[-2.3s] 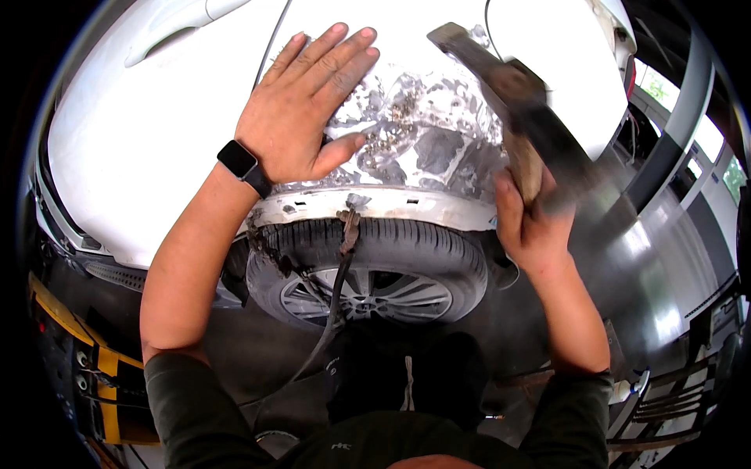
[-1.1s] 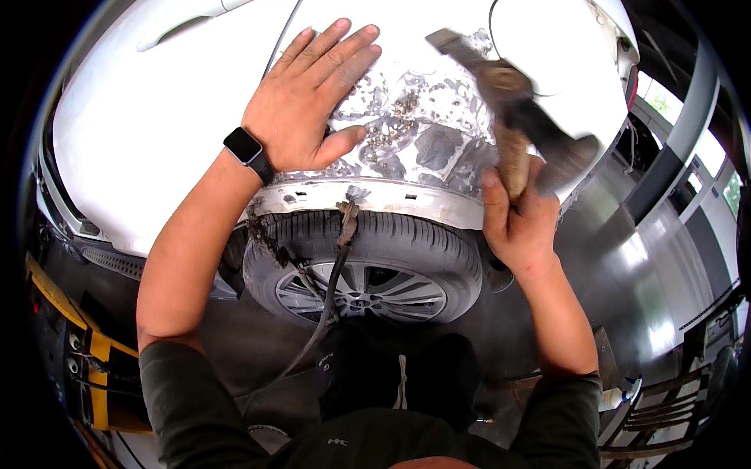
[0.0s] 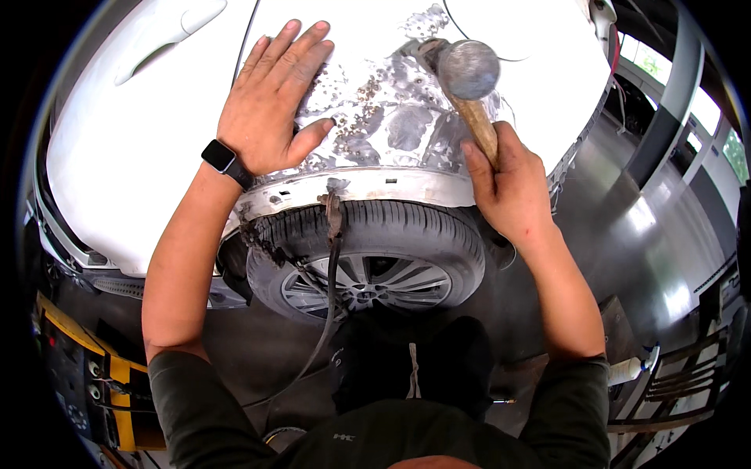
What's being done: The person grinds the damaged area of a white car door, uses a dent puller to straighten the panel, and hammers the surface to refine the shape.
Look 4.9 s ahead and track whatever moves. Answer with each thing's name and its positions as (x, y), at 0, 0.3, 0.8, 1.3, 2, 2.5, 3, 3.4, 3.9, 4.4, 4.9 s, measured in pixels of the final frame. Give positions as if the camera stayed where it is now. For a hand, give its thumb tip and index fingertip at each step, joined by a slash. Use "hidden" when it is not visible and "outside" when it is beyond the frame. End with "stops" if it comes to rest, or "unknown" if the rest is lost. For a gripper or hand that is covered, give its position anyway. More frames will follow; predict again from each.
wooden-handled body hammer: (468, 103) (476, 96) (479, 102) (476, 98) (471, 111) (562, 174) (556, 214) (553, 218) (546, 210) (483, 90) (434, 75)
left hand: (320, 113)/(331, 43) (319, 112)/(330, 43) (318, 115)/(326, 45) (319, 115)/(324, 47) (319, 113)/(323, 48) (429, 72)/(423, 3) (418, 147)/(439, 74) (443, 155)/(477, 89) unknown
right hand: (472, 148)/(495, 144) (470, 150)/(495, 150) (470, 148)/(495, 150) (470, 146)/(495, 148) (469, 157)/(492, 157) (517, 206)/(519, 209) (516, 241)/(516, 245) (516, 244)/(516, 243) (511, 240)/(512, 236) (468, 161)/(480, 162) (438, 132)/(460, 120)

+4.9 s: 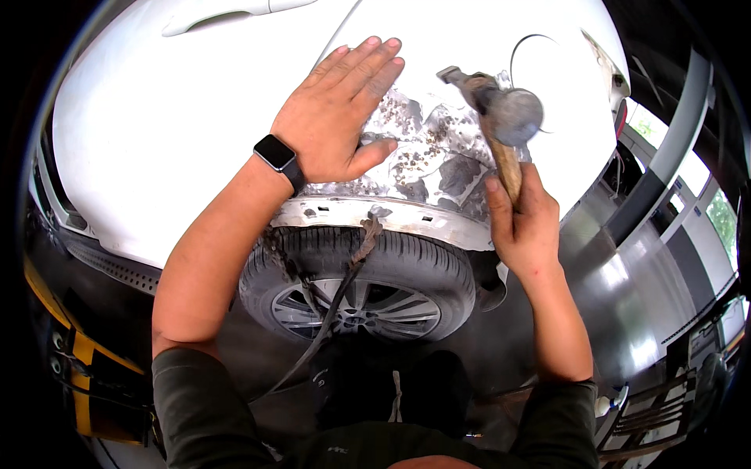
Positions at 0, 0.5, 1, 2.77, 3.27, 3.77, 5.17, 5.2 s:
wooden-handled body hammer: (499, 138) (502, 141) (528, 139) (558, 385) (565, 392) stops
orange and gray angle grinder: hidden hidden hidden hidden (424, 372) (423, 381) (381, 287) (378, 281)
right hand: (485, 185)/(503, 178) (488, 183)/(507, 175) (492, 179)/(512, 171) (545, 386)/(556, 379) (421, 356)/(424, 358) (413, 370)/(407, 370) (321, 254)/(346, 237) (315, 245)/(341, 232)

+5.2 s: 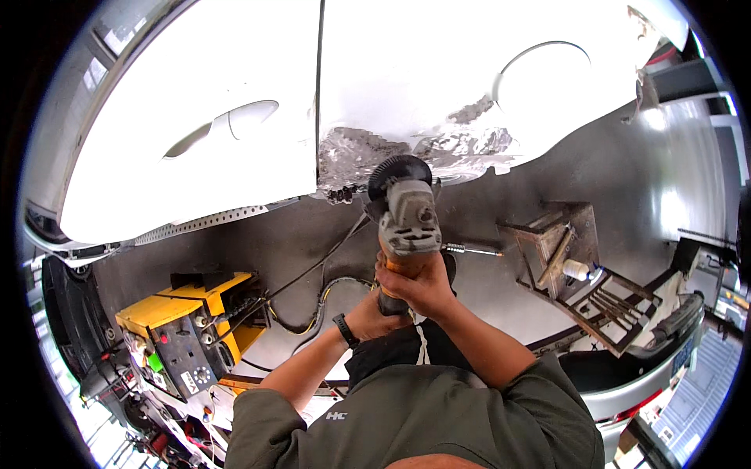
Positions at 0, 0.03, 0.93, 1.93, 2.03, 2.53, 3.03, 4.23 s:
orange and gray angle grinder: (407, 237) (405, 236) (400, 223) (399, 221) (393, 222) (410, 220) stops
left hand: (409, 326)/(410, 301) (408, 323)/(409, 299) (407, 305)/(403, 270) (406, 309)/(404, 275) (406, 310)/(404, 272) (412, 304)/(409, 274) (412, 304)/(410, 273) (407, 304)/(398, 268)
right hand: (381, 274)/(386, 248) (377, 272)/(383, 247) (366, 246)/(389, 218) (366, 244)/(387, 219) (363, 248)/(384, 218) (374, 242)/(396, 218) (376, 242)/(398, 218) (375, 245)/(390, 221)

